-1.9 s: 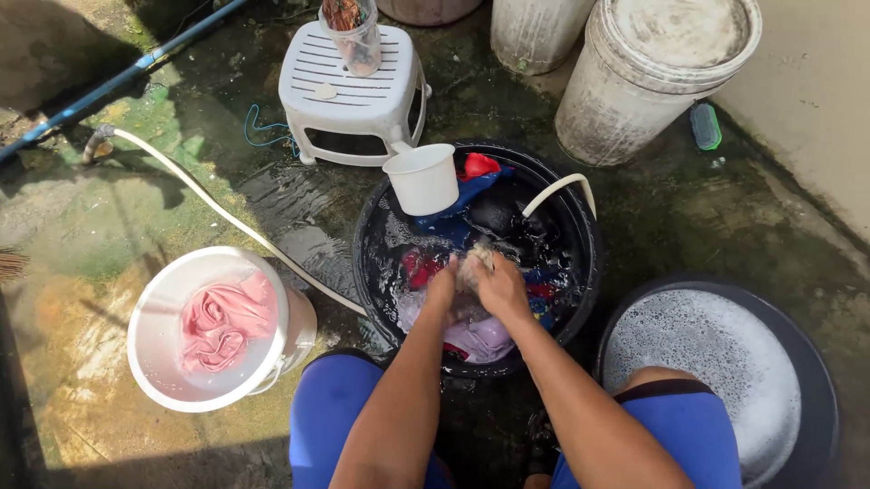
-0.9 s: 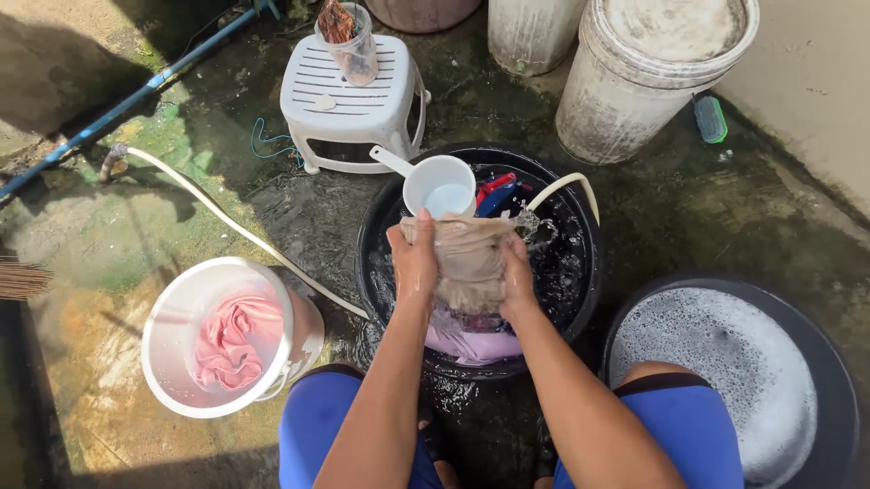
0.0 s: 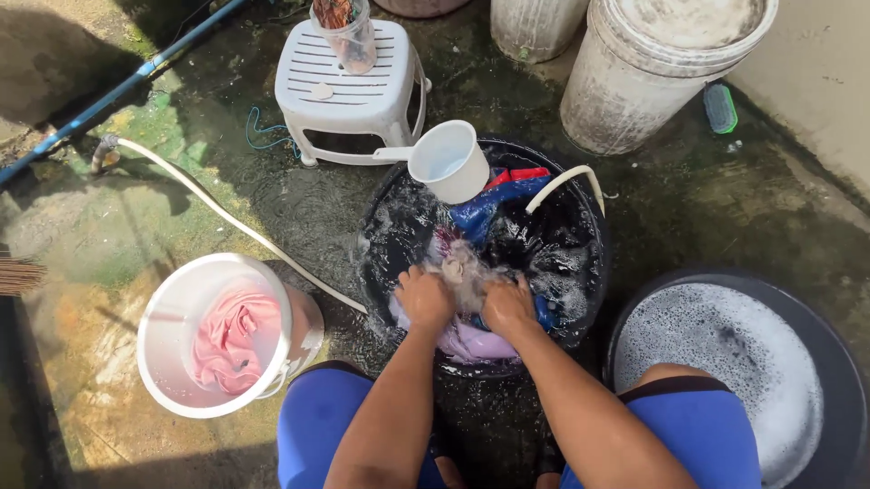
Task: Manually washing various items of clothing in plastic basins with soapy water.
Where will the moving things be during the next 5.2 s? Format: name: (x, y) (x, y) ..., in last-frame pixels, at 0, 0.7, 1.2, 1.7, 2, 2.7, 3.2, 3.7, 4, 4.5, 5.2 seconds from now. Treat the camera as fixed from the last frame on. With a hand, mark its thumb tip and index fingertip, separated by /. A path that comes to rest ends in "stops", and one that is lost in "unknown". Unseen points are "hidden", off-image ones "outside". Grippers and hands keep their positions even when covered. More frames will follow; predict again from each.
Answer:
beige patterned garment: (465, 274) (451, 264) (457, 278) (490, 256) (487, 284) (514, 279) (519, 283) (519, 283) (525, 273) (454, 267) (463, 280)
white plastic water dipper: (449, 160) (449, 160) (449, 160) (449, 160) (462, 170) (668, 220) outside (802, 458) stops
left hand: (447, 282)/(439, 275) (438, 253)/(455, 253) (440, 287)/(423, 272) (452, 252)/(455, 237) (454, 262)/(457, 261) (557, 247)/(543, 237) (842, 413)/(833, 365) (634, 303)/(628, 276) (482, 314)/(480, 303) (461, 250)/(478, 252) (407, 233)/(420, 249)
right hand: (498, 298)/(487, 282) (442, 266)/(447, 260) (483, 289)/(499, 269) (495, 170)/(498, 206) (469, 206)/(483, 167) (622, 262)/(634, 255) (819, 425)/(858, 416) (633, 320)/(634, 303) (533, 287)/(547, 259) (457, 259)/(468, 260) (500, 253)/(488, 250)

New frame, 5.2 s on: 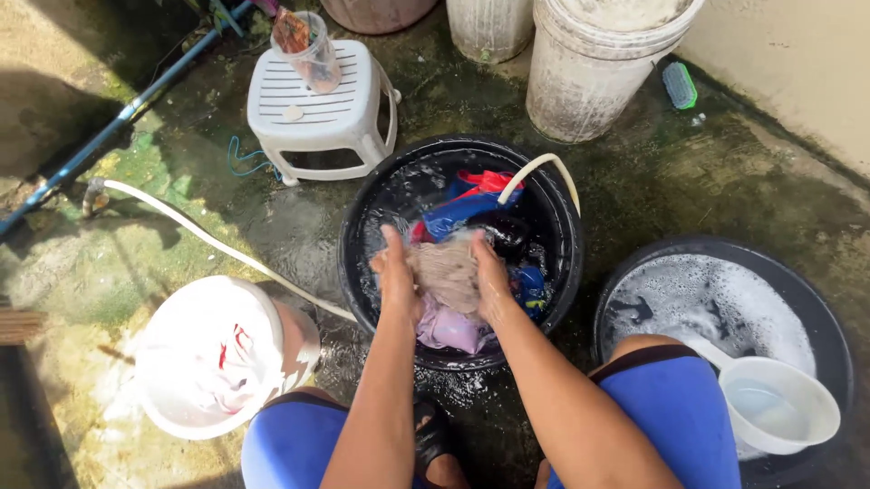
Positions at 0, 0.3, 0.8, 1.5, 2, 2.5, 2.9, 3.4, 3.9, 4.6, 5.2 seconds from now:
beige patterned garment: (446, 272) (454, 264) (454, 264) (414, 266) (455, 258) (459, 284) (448, 289) (467, 299) (456, 260) (458, 281) (414, 164)
left hand: (386, 229)/(401, 245) (440, 251)/(452, 250) (441, 283)/(421, 259) (426, 247)/(438, 248) (442, 287)/(419, 254) (467, 277)/(449, 265) (401, 254)/(392, 248) (454, 263)/(454, 271) (395, 261)/(396, 251) (416, 277)/(415, 271) (171, 100)/(207, 109)
right hand: (480, 242)/(469, 240) (427, 261)/(431, 265) (477, 291)/(475, 266) (410, 258)/(422, 247) (475, 280)/(484, 261) (471, 222)/(476, 226) (493, 246)/(486, 240) (480, 282)/(487, 288) (530, 212)/(511, 201) (495, 288)/(509, 275) (578, 57)/(554, 41)

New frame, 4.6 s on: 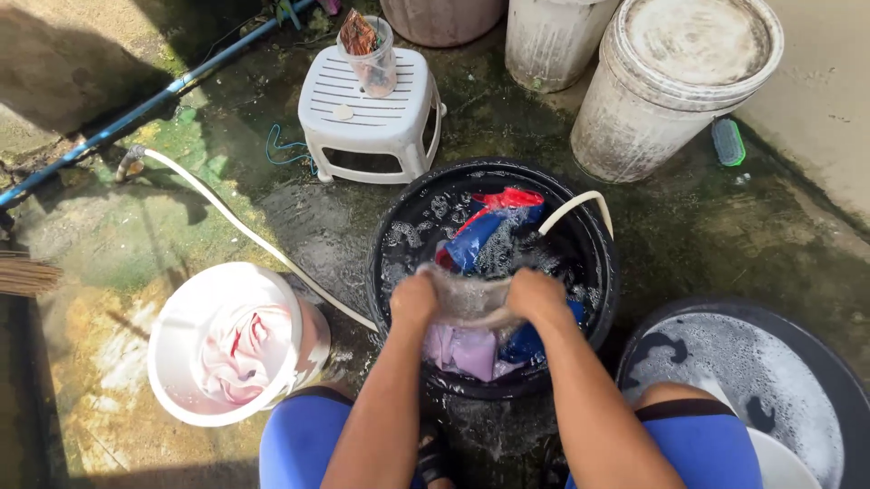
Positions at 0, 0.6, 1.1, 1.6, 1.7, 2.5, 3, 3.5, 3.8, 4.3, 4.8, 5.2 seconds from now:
beige patterned garment: (470, 296) (479, 175) (462, 273) (481, 280) (478, 245) (467, 270) (478, 283) (517, 159) (488, 265) (461, 281) (491, 268) (467, 232)
left hand: (429, 287)/(428, 280) (257, 104)/(287, 115) (446, 316)/(438, 301) (421, 239)/(418, 209) (402, 207)/(400, 163) (452, 310)/(435, 277) (438, 268)/(435, 267) (250, 150)/outside (415, 263)/(400, 207) (448, 303)/(444, 296) (502, 197)/(504, 180) (342, 227)/(356, 219)
right hand: (508, 308)/(522, 297) (646, 105)/(625, 87) (501, 314)/(495, 293) (538, 277)/(527, 258) (565, 230)/(546, 199) (509, 297)/(505, 280) (529, 273)/(516, 273) outside (573, 255)/(573, 225) (506, 325)/(510, 307) (516, 275)/(533, 181) (515, 224)/(506, 202)

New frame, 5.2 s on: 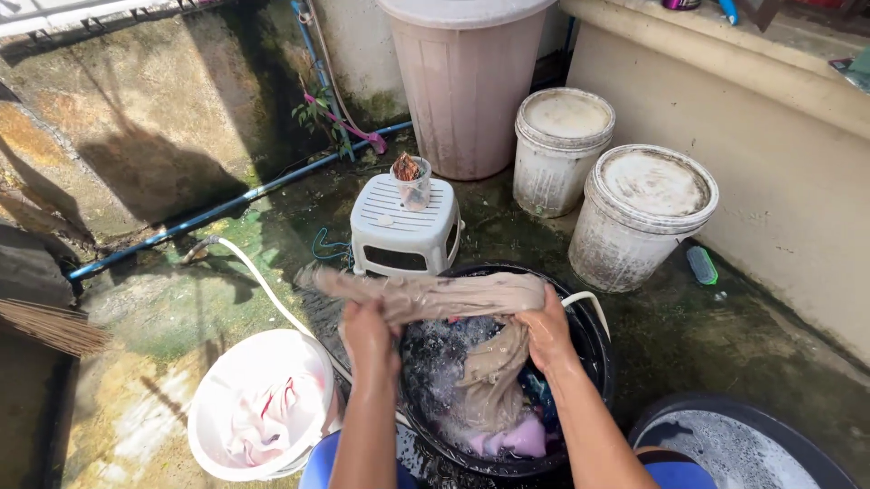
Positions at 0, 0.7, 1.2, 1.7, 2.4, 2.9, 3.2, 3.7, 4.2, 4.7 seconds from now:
beige patterned garment: (476, 312) (503, 341) (495, 322) (457, 348) (282, 386) (277, 411) stops
black garment: (532, 337) (532, 337) (532, 337) (532, 337) (532, 337) (525, 339) (498, 354) (496, 341) (499, 363) (469, 353)
left hand: (385, 292)/(394, 288) (478, 331)/(496, 318) (483, 305)/(483, 310) (447, 333)/(442, 336) (264, 372)/(236, 373) (505, 356)/(504, 357) (504, 379)/(497, 388) (476, 344)/(489, 354) (481, 360)/(482, 359) (446, 337)/(474, 341)
right hand: (513, 302)/(507, 287) (551, 315)/(511, 309) (507, 285)/(496, 296) (459, 316)/(451, 328) (341, 335)/(354, 327) (532, 349)/(546, 342) (507, 421)/(507, 419) (487, 352)/(495, 368) (524, 373)/(521, 376) (466, 347)/(462, 346)

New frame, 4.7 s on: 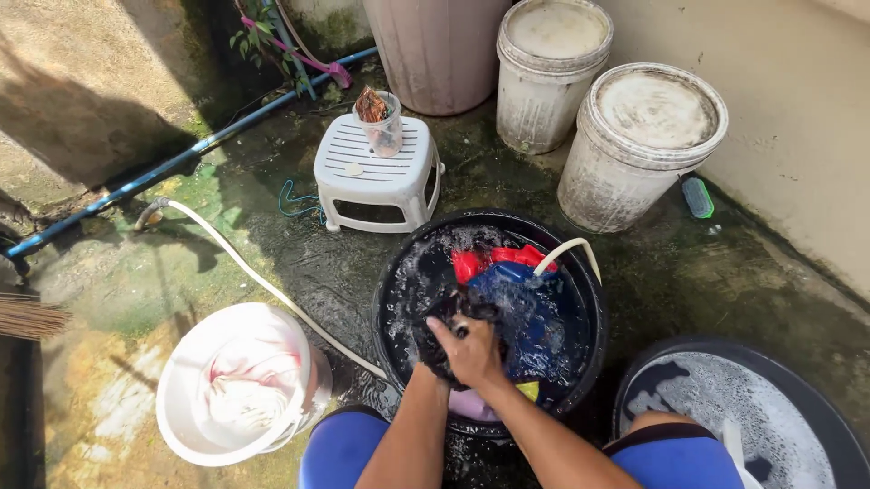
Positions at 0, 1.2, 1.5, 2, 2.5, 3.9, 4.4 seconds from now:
black garment: (455, 333) (487, 324) (489, 324) (488, 333) (488, 318) (484, 316) (486, 329)
left hand: (432, 297)/(462, 299) (460, 307)/(469, 313) (455, 350)/(448, 349) (440, 310)/(457, 315) (461, 342)/(453, 333) (443, 289)/(457, 294) (448, 306)/(458, 316)
right hand: (454, 310)/(450, 308) (509, 303)/(522, 303) (473, 345)/(488, 330) (445, 311)/(453, 332) (478, 344)/(495, 332) (509, 312)/(496, 314) (516, 312)/(537, 308)

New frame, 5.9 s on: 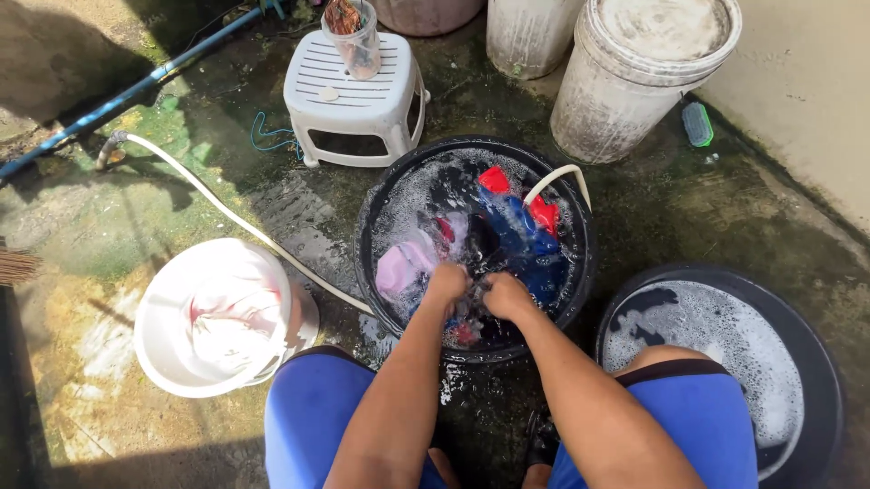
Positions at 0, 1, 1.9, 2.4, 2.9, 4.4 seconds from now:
black garment: (477, 258) (485, 202) (475, 272) (495, 239) (467, 268) (475, 267)
left hand: (465, 273)/(462, 274) (474, 70)/(471, 94) (433, 281)/(432, 274) (379, 174)/(373, 163) (421, 256)/(425, 263) (431, 284)/(430, 256)
right hand: (488, 298)/(488, 288) (497, 176)/(502, 175) (514, 283)/(516, 283) (618, 167)/(598, 137) (522, 253)/(521, 248) (514, 282)/(519, 249)

